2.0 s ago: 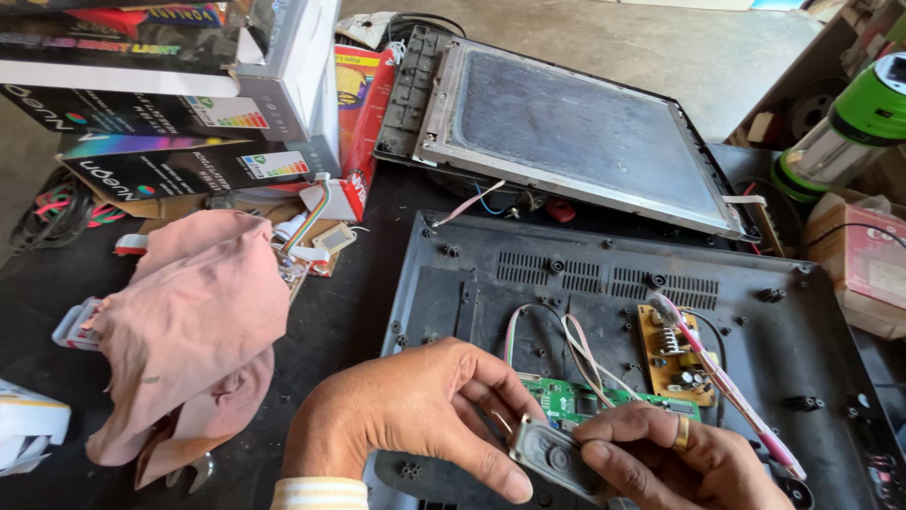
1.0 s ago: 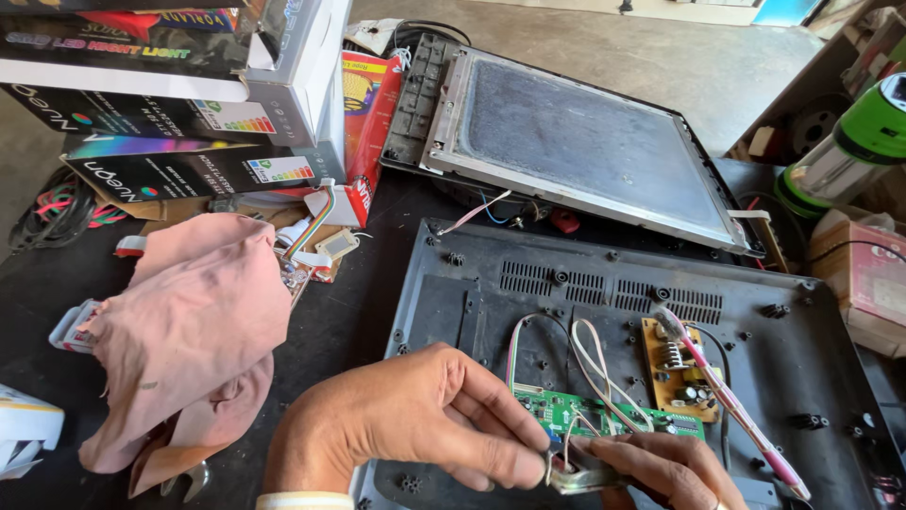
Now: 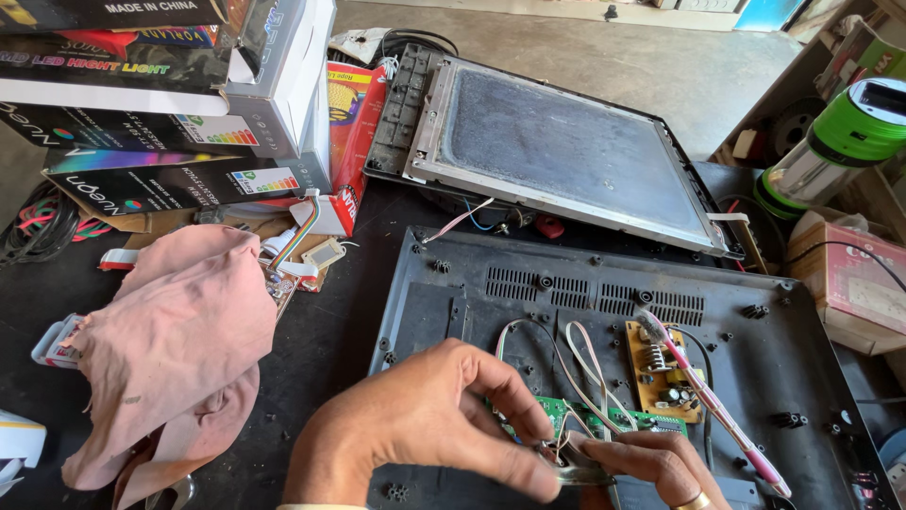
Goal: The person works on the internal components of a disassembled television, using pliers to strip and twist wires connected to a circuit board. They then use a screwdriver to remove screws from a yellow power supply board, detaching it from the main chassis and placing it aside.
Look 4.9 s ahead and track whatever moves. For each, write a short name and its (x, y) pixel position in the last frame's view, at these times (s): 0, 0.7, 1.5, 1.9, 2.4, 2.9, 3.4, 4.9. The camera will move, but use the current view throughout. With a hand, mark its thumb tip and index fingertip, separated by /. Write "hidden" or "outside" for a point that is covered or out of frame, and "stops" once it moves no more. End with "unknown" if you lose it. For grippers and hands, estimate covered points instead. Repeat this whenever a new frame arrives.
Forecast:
small rectangular speaker: (578, 469) (565, 466) (544, 474) (534, 465) stops
blue-handled cutting pliers: hidden hidden hidden hidden hidden hidden outside (610, 438)
thin white speaker wires: (565, 428) (569, 415) (545, 432) (537, 427) (561, 451) (572, 443) (564, 440) (569, 430)
left hand: (530, 486)/(533, 444) (536, 433)/(533, 427) (527, 440)/(521, 429) (516, 433)/(512, 422) (507, 429)/(499, 415) (521, 429)/(516, 418) (523, 425)/(535, 389) (560, 430)/(542, 422)
right hand: (642, 457)/(612, 442) (571, 474)/(581, 451) (565, 449)/(570, 439) (562, 452)/(568, 434) (848, 417)/(848, 382) (846, 413)/(849, 363) (818, 407)/(815, 339) (556, 450)/(568, 425)

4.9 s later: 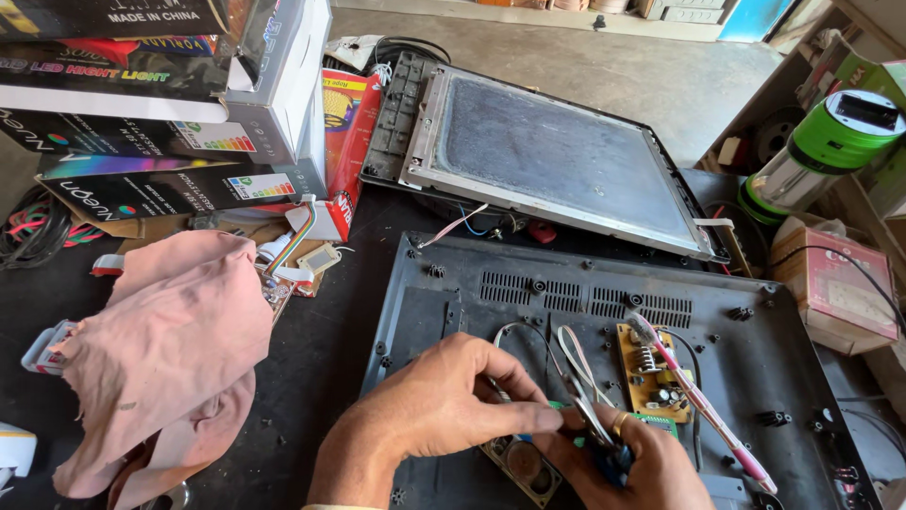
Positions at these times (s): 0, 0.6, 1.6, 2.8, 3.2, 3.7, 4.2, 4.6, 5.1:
blue-handled cutting pliers: (600, 436) (598, 440) (621, 397) (596, 417) (597, 410) (598, 401) (580, 408) stops
thin white speaker wires: (561, 429) (558, 431) (576, 430) (573, 433) (575, 446) (570, 435) (559, 427) (561, 431) (563, 436)
left hand: (553, 428)/(534, 421) (560, 417)/(550, 419) (564, 404)/(562, 403) (561, 417)/(551, 415) (566, 424)/(560, 424) (551, 413)/(547, 408) (548, 421)/(542, 408) (549, 426)/(549, 413) (551, 428)/(546, 415)
right hand: (548, 449)/(559, 425) (557, 465)/(558, 446) (632, 418)/(625, 372) (585, 429)/(620, 413) (669, 351)/(683, 359) (589, 417)/(593, 378) (572, 425)/(577, 380) (570, 429)/(579, 391) (576, 431)/(595, 409)

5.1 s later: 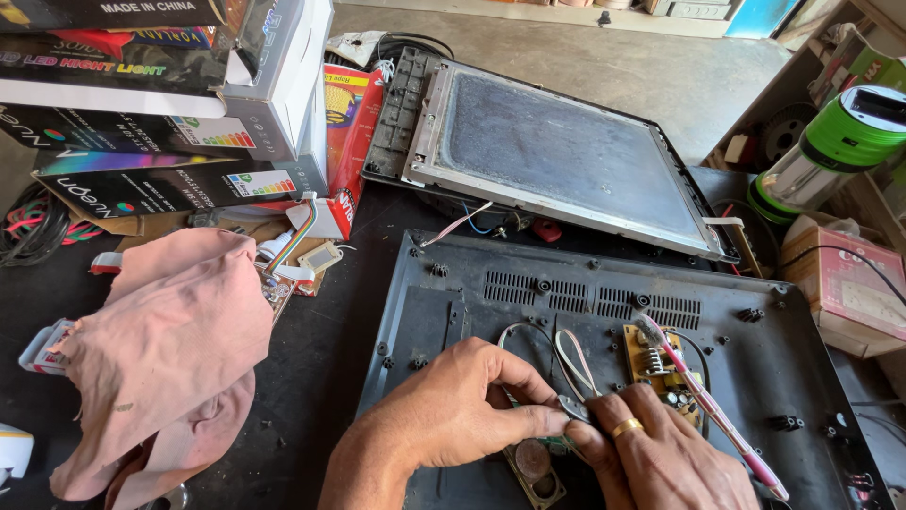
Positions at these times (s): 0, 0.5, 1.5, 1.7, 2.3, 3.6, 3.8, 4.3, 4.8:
small rectangular speaker: (534, 468) (534, 468) (534, 468) (534, 468) (541, 471) (551, 466) (552, 467) (540, 469) (542, 470)
blue-handled cutting pliers: (583, 415) (594, 429) (618, 458) (597, 490) (606, 424) (579, 409) (580, 409) (602, 389) (573, 410)
pink and white toothbrush: (712, 405) (712, 405) (712, 405) (712, 405) (712, 405) (712, 405) (712, 405) (703, 411) (713, 447)
thin white speaker wires: (570, 440) (572, 445) (543, 431) (542, 451) (551, 450) (540, 461) (540, 461) (543, 463) (534, 466)
left hand: (558, 433)/(552, 419) (557, 429)/(552, 423) (521, 417)/(522, 401) (533, 433)/(522, 418) (537, 421)/(536, 410) (551, 410)/(550, 403) (549, 413)/(546, 406) (529, 422)/(537, 407) (536, 422)/(520, 389)
right hand: (582, 435)/(601, 412) (668, 371)/(646, 368) (570, 480)/(569, 459) (563, 499)/(556, 466) (567, 421)/(568, 405) (579, 432)/(598, 398) (576, 429)/(602, 405) (603, 408)/(626, 360) (569, 433)/(586, 384)

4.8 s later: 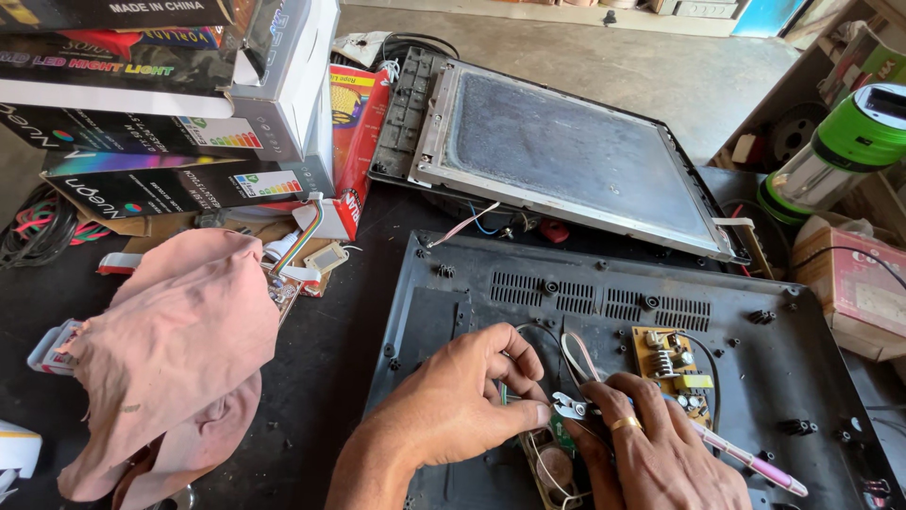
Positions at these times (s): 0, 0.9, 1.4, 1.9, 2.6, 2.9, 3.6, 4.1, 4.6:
blue-handled cutting pliers: (582, 409) (580, 421) (593, 406) (582, 430) (578, 427) (583, 425) (651, 390) (672, 427) (686, 437)
left hand: (545, 421)/(529, 387) (550, 429)/(540, 389) (544, 425)/(533, 380) (542, 428)/(523, 372) (543, 426)/(522, 368) (550, 428)/(531, 375) (528, 416)/(528, 394) (536, 424)/(522, 410) (525, 438)/(519, 422)
right hand: (578, 432)/(595, 383) (581, 436)/(601, 404) (590, 422)/(606, 380) (580, 449)/(583, 394) (583, 459)/(580, 397) (587, 451)/(591, 399) (640, 404)/(657, 371) (632, 416)/(637, 386) (627, 437)/(624, 421)

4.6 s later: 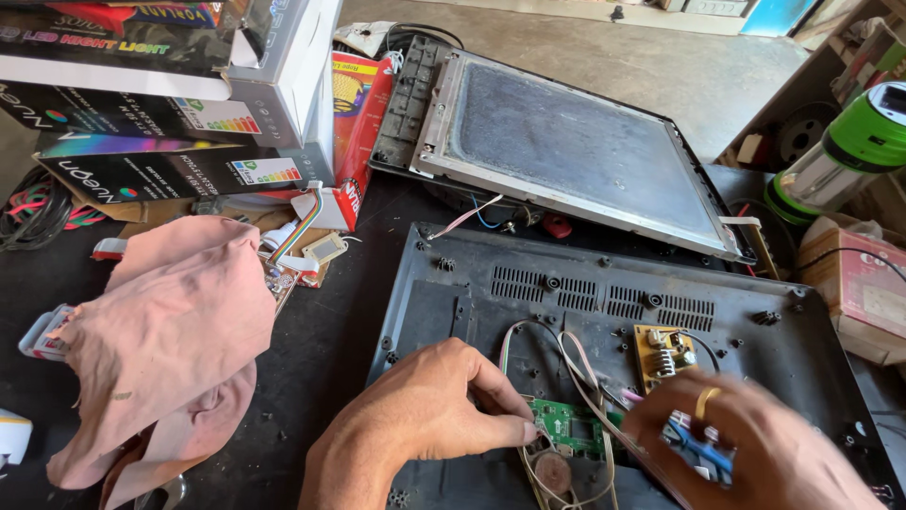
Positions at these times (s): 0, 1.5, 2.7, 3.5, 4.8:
blue-handled cutting pliers: (687, 442) (668, 427) stops
left hand: (524, 440)/(518, 424) (538, 452)/(536, 430) (529, 469)/(541, 426) (529, 467)/(545, 425) (532, 446)/(532, 425)
right hand: (626, 440)/(624, 424) (574, 468)/(570, 450) (576, 472)/(577, 456) (575, 468)/(576, 448) (565, 456)/(568, 436)

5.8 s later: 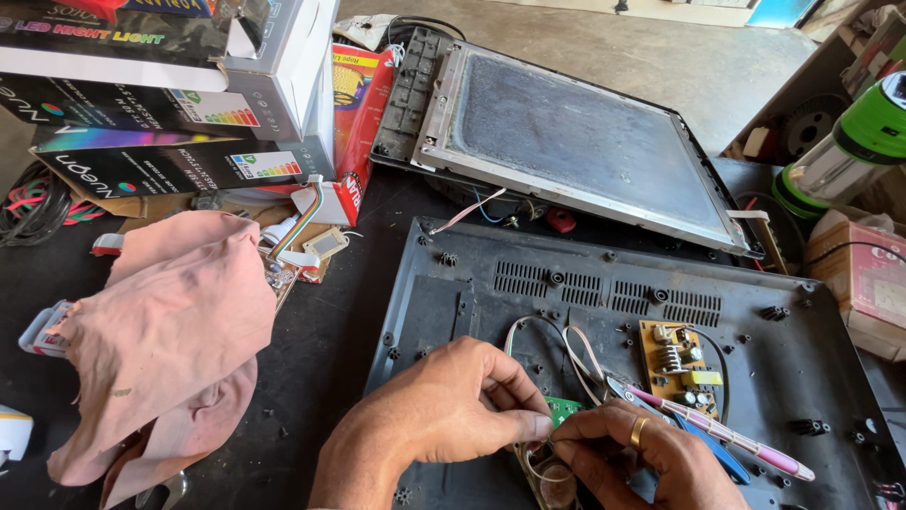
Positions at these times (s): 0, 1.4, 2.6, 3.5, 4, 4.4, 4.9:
left hand: (541, 437)/(530, 422) (531, 456)/(551, 406) (545, 452)/(559, 385) (542, 450)/(545, 421) (542, 448)/(546, 416) (544, 446)/(551, 409) (536, 442)/(543, 403)
right hand: (565, 458)/(562, 444) (566, 471)/(559, 446) (593, 471)/(589, 450) (584, 468)/(584, 438) (579, 466)/(579, 446) (578, 453)/(578, 440) (577, 454)/(571, 431)

